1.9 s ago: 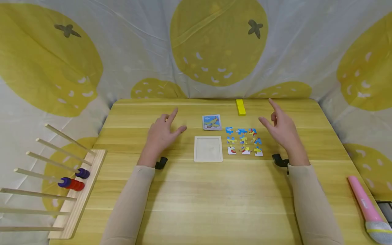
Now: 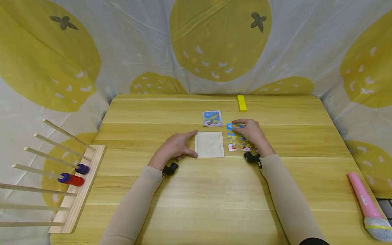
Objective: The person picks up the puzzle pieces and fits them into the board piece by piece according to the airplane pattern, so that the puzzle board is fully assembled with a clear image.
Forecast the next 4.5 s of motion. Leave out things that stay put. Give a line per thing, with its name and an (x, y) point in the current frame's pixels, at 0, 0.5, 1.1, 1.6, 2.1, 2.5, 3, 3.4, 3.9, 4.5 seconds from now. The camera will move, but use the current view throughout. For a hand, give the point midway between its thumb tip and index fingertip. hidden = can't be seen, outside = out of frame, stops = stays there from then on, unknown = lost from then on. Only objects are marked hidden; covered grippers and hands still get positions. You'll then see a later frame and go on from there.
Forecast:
blue puzzle corner piece with cloud: (230, 127) (229, 126) (229, 126) (225, 126) (202, 138) stops
right hand: (228, 126) (228, 126) (227, 126) (223, 126) (201, 138) (199, 139) (217, 127) (241, 124) (242, 127) (241, 128)

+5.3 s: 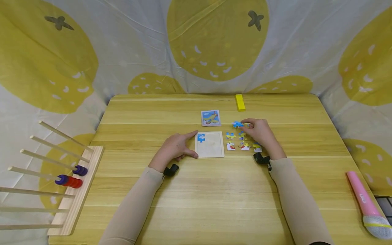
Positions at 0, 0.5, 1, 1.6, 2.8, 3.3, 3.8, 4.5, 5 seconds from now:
blue sky puzzle edge piece: (238, 125) (209, 136) stops
puzzle corner piece with red airplane tail: (252, 128) (252, 128) (252, 128) (252, 128) (252, 127) (252, 127) (251, 127) (227, 133) (218, 137)
right hand: (235, 126) (207, 137) (205, 137) (203, 137) (251, 126) (251, 127) (250, 127) (225, 133) (214, 137)

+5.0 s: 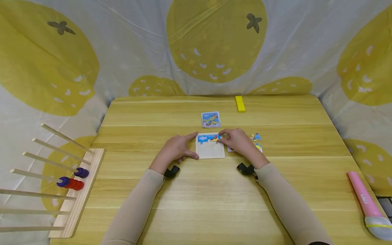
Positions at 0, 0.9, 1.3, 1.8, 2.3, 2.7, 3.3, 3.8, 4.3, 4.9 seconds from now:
blue and yellow puzzle edge piece with wing: (231, 137) (231, 137) (231, 137) (231, 137) (231, 137) (230, 137) (207, 144) (204, 145) stops
right hand: (214, 139) (212, 138) (228, 132) (228, 137) (228, 138) (228, 138) (204, 145) (201, 145) (200, 146) (202, 143)

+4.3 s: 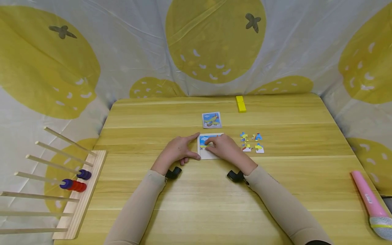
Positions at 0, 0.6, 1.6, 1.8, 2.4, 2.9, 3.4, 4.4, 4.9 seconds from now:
puzzle center piece with yellow fuselage: (244, 137) (244, 137) (244, 137) (244, 137) (244, 137) (244, 137) (242, 136) (212, 144) (211, 145)
right hand: (201, 147) (203, 144) (243, 136) (243, 137) (243, 138) (243, 138) (240, 138) (209, 146) (207, 147)

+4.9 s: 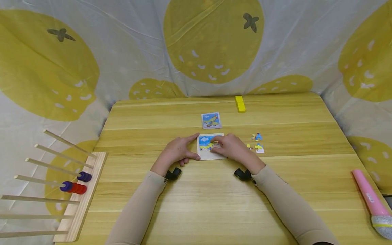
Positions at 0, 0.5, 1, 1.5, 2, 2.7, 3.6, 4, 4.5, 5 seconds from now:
blue puzzle edge piece with yellow tab: (258, 137) (258, 137) (258, 137) (258, 137) (258, 137) (257, 137) (255, 137) (245, 137) (222, 143) (220, 145)
right hand: (207, 147) (207, 148) (206, 148) (220, 138) (257, 133) (255, 136) (254, 138) (244, 139) (221, 144) (217, 146)

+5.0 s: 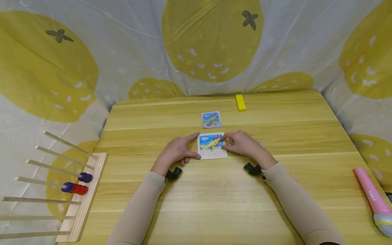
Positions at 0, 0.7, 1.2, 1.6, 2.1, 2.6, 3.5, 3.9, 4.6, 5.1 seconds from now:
white puzzle corner piece with red patch: (233, 147) (233, 147) (233, 147) (233, 147) (233, 147) (233, 147) (232, 147) (226, 147) (205, 152) (205, 152)
right hand: (217, 146) (214, 147) (214, 146) (225, 139) (230, 147) (230, 148) (230, 149) (224, 149) (203, 153) (201, 153)

